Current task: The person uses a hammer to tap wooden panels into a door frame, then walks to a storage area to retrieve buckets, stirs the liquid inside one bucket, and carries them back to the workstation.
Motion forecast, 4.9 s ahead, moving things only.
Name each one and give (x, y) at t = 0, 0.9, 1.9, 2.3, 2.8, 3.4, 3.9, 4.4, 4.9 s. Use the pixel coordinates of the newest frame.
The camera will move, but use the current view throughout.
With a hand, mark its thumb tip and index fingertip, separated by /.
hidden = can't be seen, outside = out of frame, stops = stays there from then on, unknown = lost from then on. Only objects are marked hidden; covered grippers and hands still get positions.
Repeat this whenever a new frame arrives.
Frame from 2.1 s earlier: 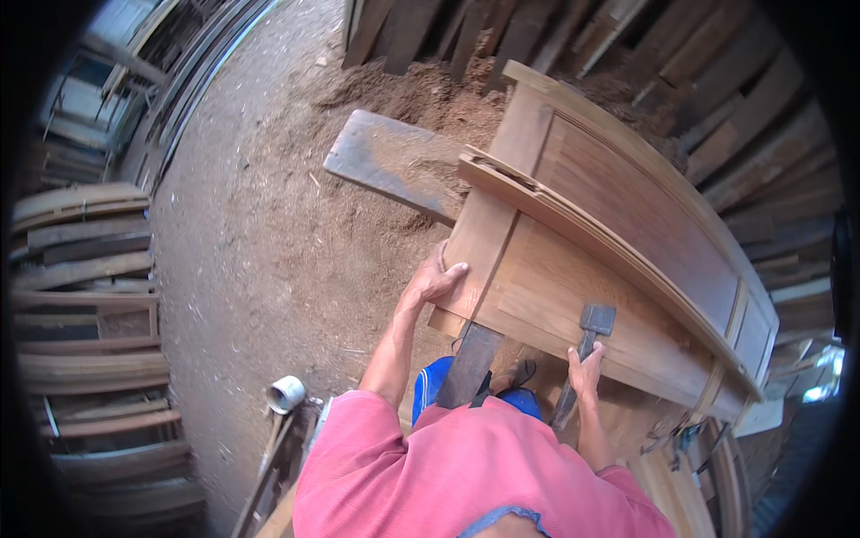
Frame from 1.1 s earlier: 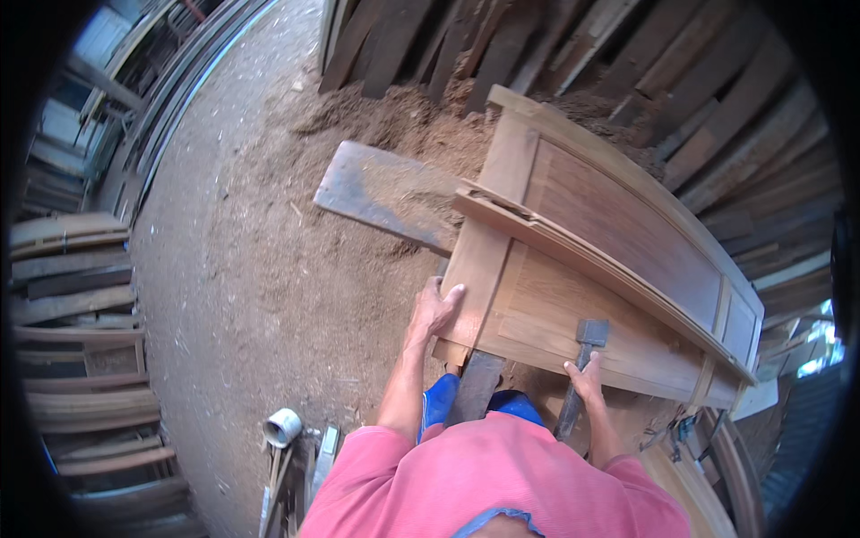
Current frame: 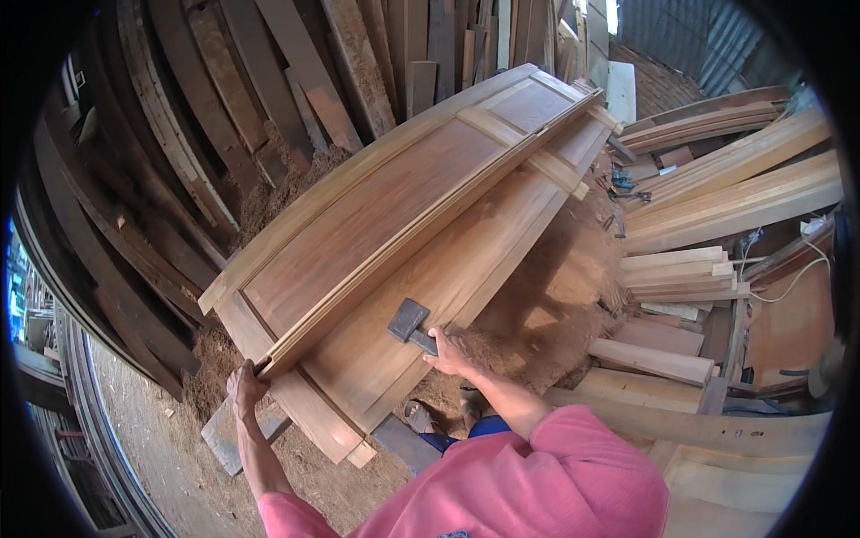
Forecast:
dark square-headed hammer: (425, 339) (422, 337) (422, 419) (413, 448) (415, 445) (413, 453) (410, 454) (409, 456) (435, 430)
long grooved wooden stile with mortises: (470, 204) (489, 185) (480, 182) stops
left hand: (264, 381)/(253, 373) (334, 324)/(314, 312) (331, 434)/(332, 425) (331, 433)/(332, 423) (330, 436)/(331, 424) (330, 437)/(331, 426) stops
right hand: (428, 359)/(434, 333) (428, 358)/(434, 334) (422, 441)/(427, 427) (420, 467)/(427, 447) (419, 467)/(428, 449) (421, 472)/(428, 455) (419, 474)/(426, 457) (418, 470)/(425, 454) (431, 453)/(442, 432)

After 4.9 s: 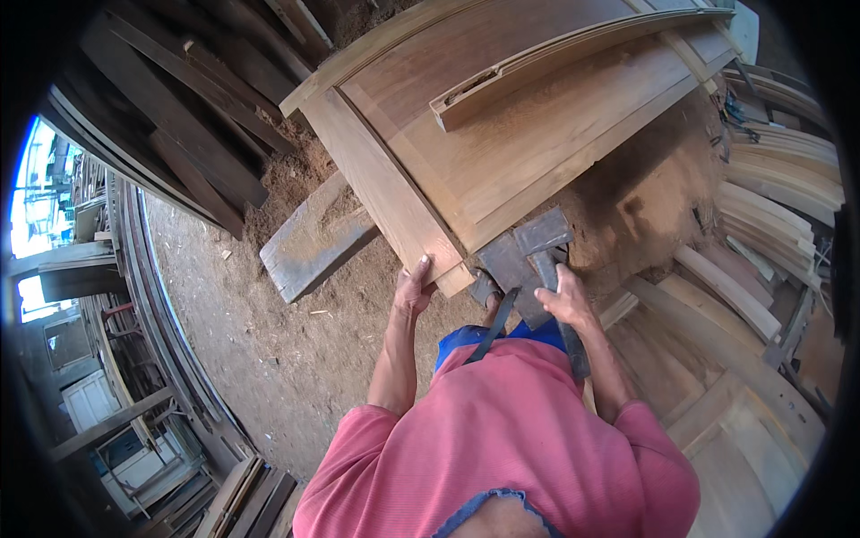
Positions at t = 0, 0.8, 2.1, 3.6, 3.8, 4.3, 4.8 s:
dark square-headed hammer: (548, 266) (516, 283) (582, 140) (570, 148) (594, 152) (682, 143) (704, 146)
left hand: (423, 258)/(424, 251) (424, 264)/(424, 255) (463, 264)/(471, 261) (466, 252)/(459, 261) (479, 248)/(459, 255) (641, 116)/(629, 116) (636, 117)/(649, 144)
right hand: (540, 293)/(553, 273) (518, 310)/(528, 291) (580, 146)/(586, 148) (577, 152)/(581, 153) (621, 158)/(621, 160) (710, 157)/(710, 148) (723, 149)/(724, 143)

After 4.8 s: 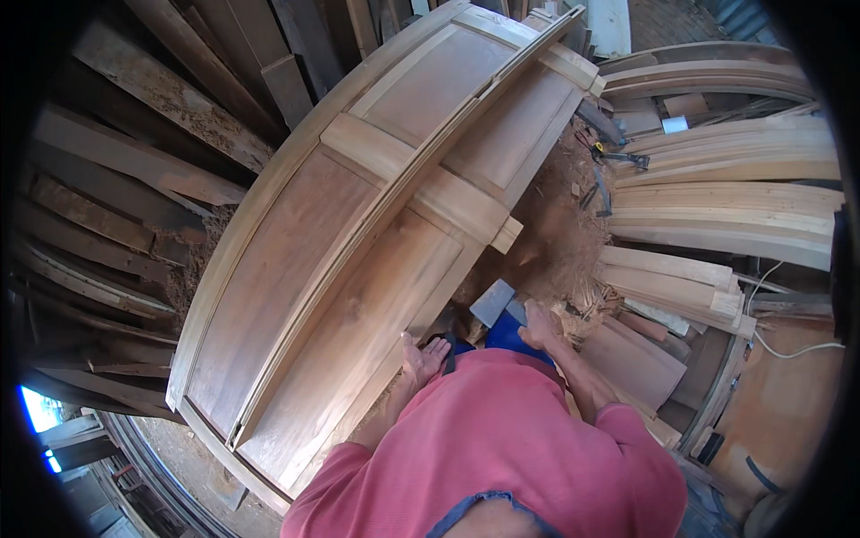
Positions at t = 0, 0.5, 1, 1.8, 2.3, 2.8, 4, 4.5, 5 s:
dark square-headed hammer: (509, 309) (505, 294) (515, 293) (532, 177) (524, 177) (517, 182) (524, 181) (555, 201) (558, 310)
long grooved wooden stile with mortises: (400, 190) (400, 190) (400, 190) (407, 207) (416, 197) (416, 192) (405, 191) stops
left hand: (402, 333)/(434, 339) (395, 342)/(423, 331) (406, 337)/(434, 335) (367, 255)/(346, 248) (366, 253)/(349, 250) (366, 258)/(348, 253) (368, 226)/(348, 224) (376, 202)/(360, 177) unknown
right hand: (522, 329)/(529, 311) (525, 303)/(528, 287) (527, 304)/(531, 291) (524, 183)/(533, 182) (520, 175)/(530, 169) (547, 152)/(542, 162) (518, 169)/(548, 170) (551, 187)/(550, 186) (548, 272)/(546, 281)

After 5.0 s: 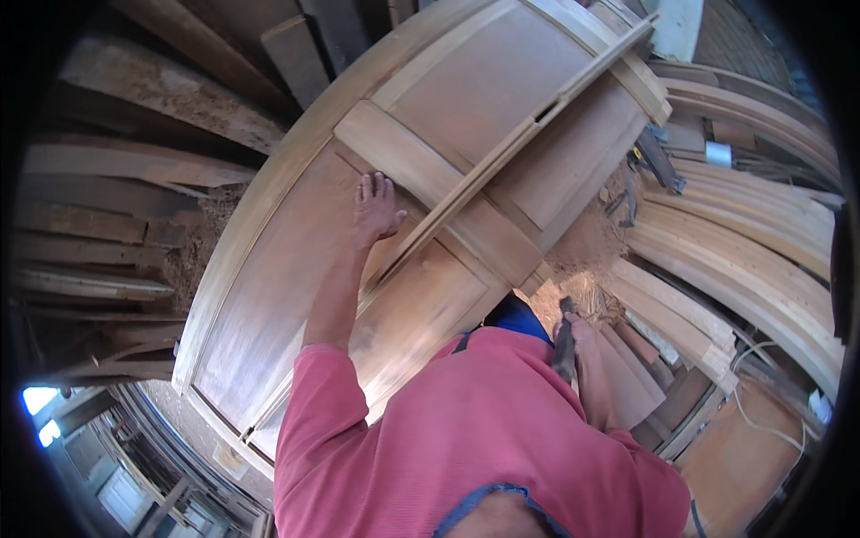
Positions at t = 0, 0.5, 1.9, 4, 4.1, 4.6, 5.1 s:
dark square-headed hammer: (566, 343) (569, 327) (592, 289) (432, 135) (436, 131) (430, 133) (550, 165)
right hand: (564, 307)/(561, 316) (564, 298)/(563, 304) (584, 303)/(586, 300) (414, 138)/(411, 128) (416, 134)/(412, 124) (415, 137)/(411, 117) (532, 179)/(534, 162)

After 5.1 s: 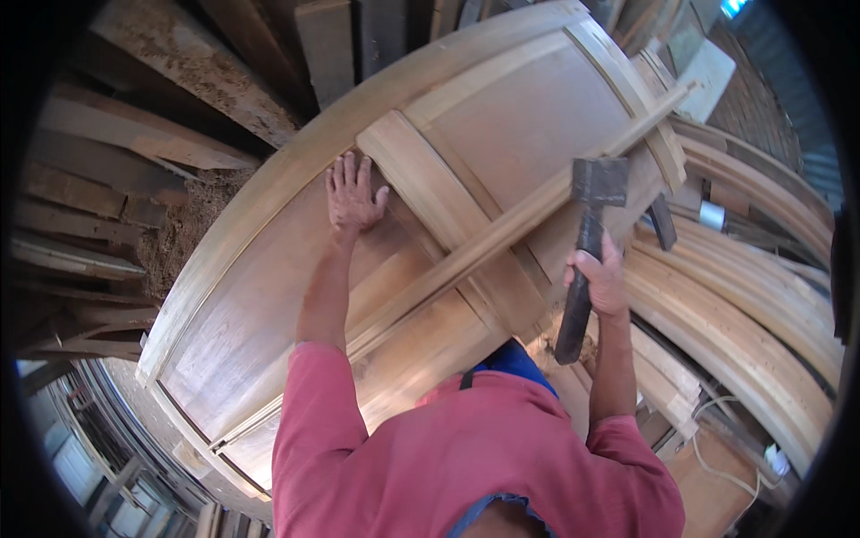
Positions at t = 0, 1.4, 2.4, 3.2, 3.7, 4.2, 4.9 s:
dark square-headed hammer: (590, 235) (551, 364) (665, 320) (660, 201) (639, 188) stops
long grooved wooden stile with mortises: (457, 268) (457, 268) (457, 268) (457, 268) (541, 175) (551, 168) (526, 116)
left hand: (382, 187)/(363, 156) (543, 308)/(554, 266) (549, 281)/(560, 248) (603, 210)/(597, 177) (585, 159)/(579, 147) (583, 158)/(574, 147) (547, 117)/(532, 93)
right hand: (578, 252)/(579, 232) (538, 338)/(536, 342) (657, 299)/(653, 302) (640, 212)/(638, 213) (631, 203)/(627, 193) (669, 158)/(672, 155) (671, 179)/(675, 171)

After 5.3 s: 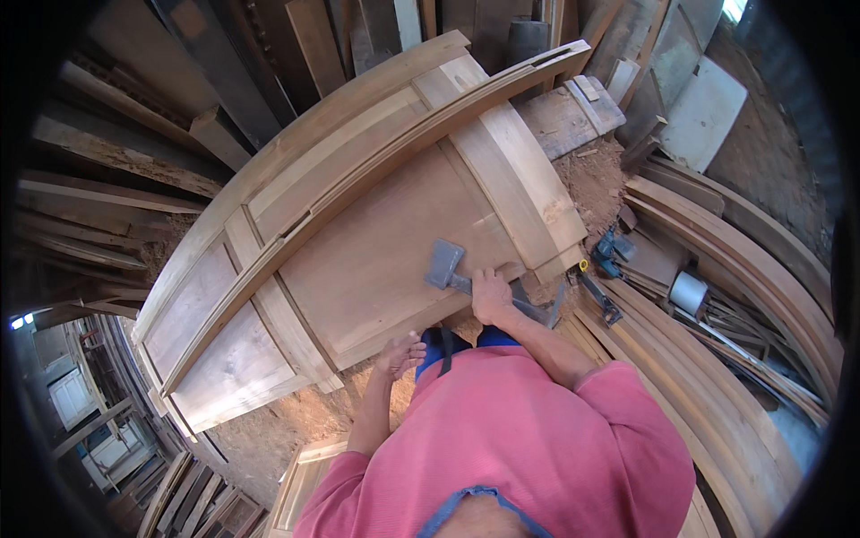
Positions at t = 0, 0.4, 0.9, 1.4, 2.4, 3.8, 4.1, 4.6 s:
dark square-headed hammer: (469, 284) (506, 323) (540, 312) (536, 322) (523, 329) (435, 280) stops
left hand: (410, 329)/(416, 335) (370, 328)/(383, 320) (366, 329)/(379, 321) (366, 331)/(378, 325) (375, 337)/(384, 327) (421, 329)/(420, 322) (423, 330)/(423, 324) (405, 341)/(402, 338)
right hand: (480, 296)/(482, 281) (508, 339)/(507, 321) (539, 325)/(545, 329) (532, 330)/(538, 333) (522, 338)/(529, 339) (453, 311)/(451, 298) (428, 330)/(419, 301) (416, 346)/(403, 315)

